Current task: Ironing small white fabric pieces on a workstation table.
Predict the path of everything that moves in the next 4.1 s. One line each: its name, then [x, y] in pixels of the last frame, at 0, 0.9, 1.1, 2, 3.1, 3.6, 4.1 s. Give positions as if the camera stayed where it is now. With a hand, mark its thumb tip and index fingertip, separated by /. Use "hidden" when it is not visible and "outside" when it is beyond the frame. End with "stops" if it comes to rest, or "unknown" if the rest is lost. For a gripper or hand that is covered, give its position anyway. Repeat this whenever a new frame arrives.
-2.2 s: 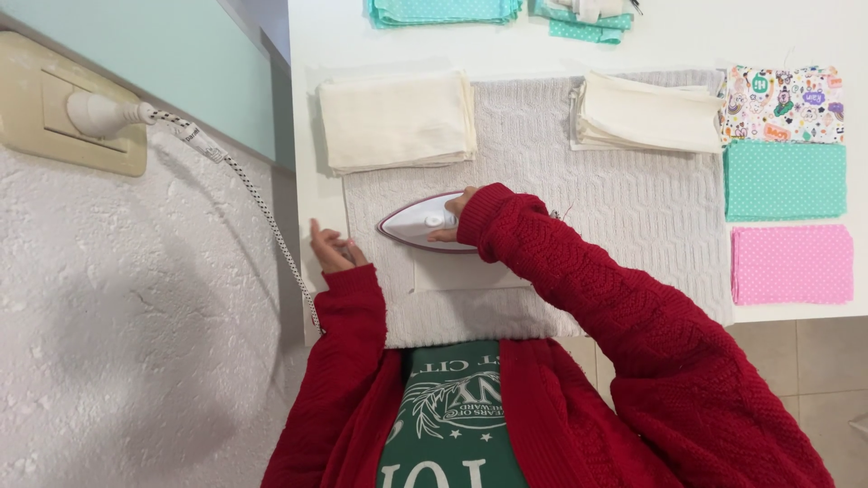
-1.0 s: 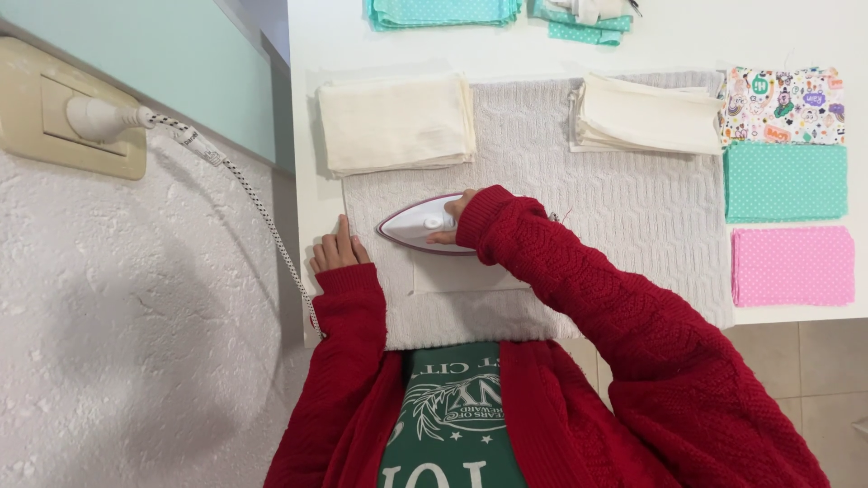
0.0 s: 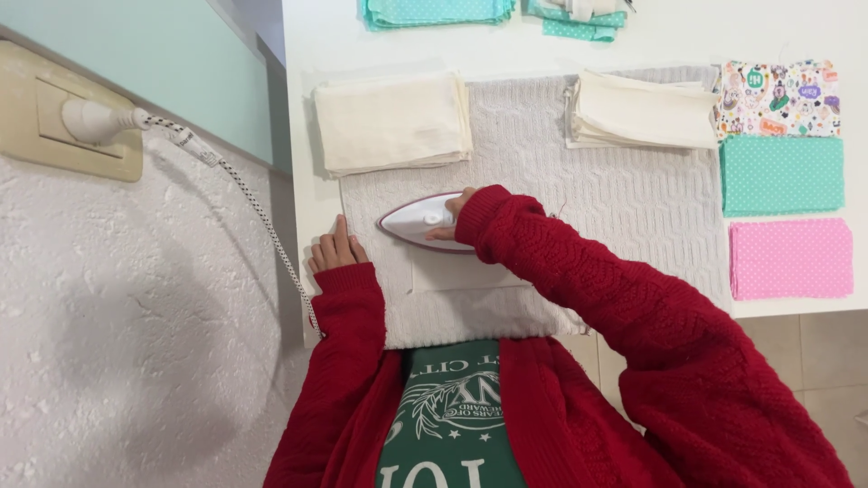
white and magenta iron: [448, 222] [552, 228] [562, 230] [605, 228] stops
small white fabric piece: [465, 264] [465, 264] [465, 264] [466, 256] [638, 102] stops
left hand: [352, 237]/[342, 216] [408, 240]/[414, 224] [422, 232]/[417, 224] [425, 250]/[422, 233] [461, 129]/[461, 115] [451, 136]/[452, 126] [424, 111]/[411, 108]
right hand: [432, 236]/[458, 218] [541, 227]/[570, 221] [557, 224]/[587, 224] [506, 242]/[502, 226] [716, 118]/[735, 88] [692, 201]/[710, 174] [631, 240]/[637, 221]

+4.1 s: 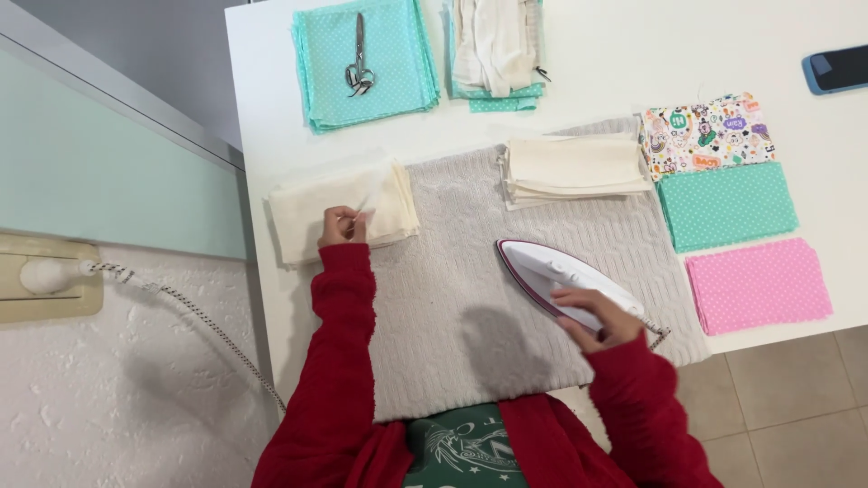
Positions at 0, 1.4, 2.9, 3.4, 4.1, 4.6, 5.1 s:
white and magenta iron: [567, 286] [600, 322] [633, 351] [539, 314] [510, 296] [454, 327] [445, 325]
small white fabric piece: [336, 211] [443, 337] [492, 281] [456, 314] [448, 323] [452, 309] [452, 309]
left hand: [365, 213]/[353, 213] [388, 353]/[381, 347] [444, 310]/[446, 302] [426, 338]/[406, 321] [421, 349]/[398, 323] [382, 362]/[367, 338] [375, 364]/[380, 350]
right hand: [559, 320]/[559, 302] [608, 329]/[630, 326] [644, 359]/[660, 363] [537, 317]/[563, 305] [497, 293]/[524, 288] [442, 333]/[468, 321] [434, 332]/[460, 322]

